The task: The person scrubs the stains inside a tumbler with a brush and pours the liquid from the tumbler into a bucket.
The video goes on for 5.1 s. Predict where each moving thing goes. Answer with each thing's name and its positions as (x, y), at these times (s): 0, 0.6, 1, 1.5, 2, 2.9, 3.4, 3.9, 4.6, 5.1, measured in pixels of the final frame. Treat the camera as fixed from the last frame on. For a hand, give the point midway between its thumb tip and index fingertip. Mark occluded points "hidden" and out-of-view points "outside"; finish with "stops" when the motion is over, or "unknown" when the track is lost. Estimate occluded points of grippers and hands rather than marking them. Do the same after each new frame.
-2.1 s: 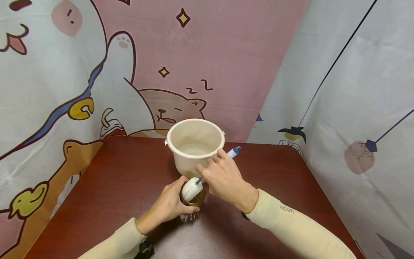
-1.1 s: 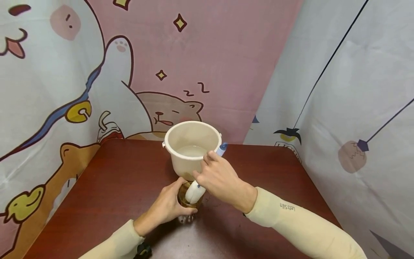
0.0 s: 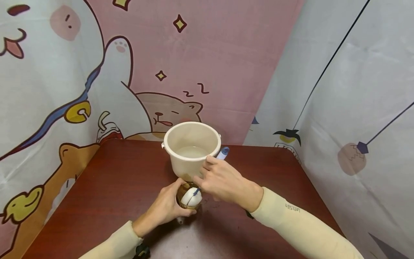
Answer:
right hand: (210, 180) (206, 178) (204, 174) (205, 174) (205, 174) (210, 181) (207, 183) (204, 179) (207, 175) (207, 175)

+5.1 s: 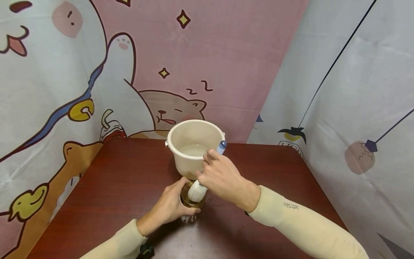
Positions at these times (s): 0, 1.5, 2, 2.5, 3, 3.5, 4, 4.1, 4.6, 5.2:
right hand: (211, 174) (210, 183) (206, 179) (215, 174) (215, 176) (215, 176) (215, 183) (214, 184) (210, 183) (211, 181)

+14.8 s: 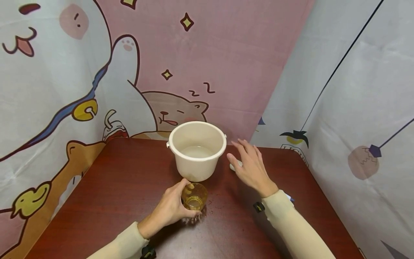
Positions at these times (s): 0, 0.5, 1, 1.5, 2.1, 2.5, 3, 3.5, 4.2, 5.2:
amber glass tumbler: (195, 197) (195, 198) (194, 197) (194, 198) (194, 197) (194, 197) (195, 195) (193, 189) (189, 170) (185, 139)
left hand: (201, 201) (200, 201) (201, 201) (200, 201) (200, 201) (201, 202) (202, 198) (201, 190) (197, 171) (191, 140)
right hand: (235, 149) (229, 144) (223, 139) (216, 135) stops

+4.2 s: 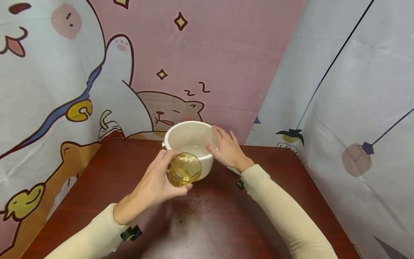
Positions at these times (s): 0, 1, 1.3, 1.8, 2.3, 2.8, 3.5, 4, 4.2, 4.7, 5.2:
amber glass tumbler: (184, 170) (180, 139) (180, 135) (180, 129) (179, 125) (183, 128) (185, 133) (185, 134) (185, 133) (183, 134) (180, 134)
left hand: (192, 171) (186, 139) (186, 135) (184, 128) (184, 123) (189, 126) (191, 129) (190, 129) (190, 129) (188, 129) (184, 132)

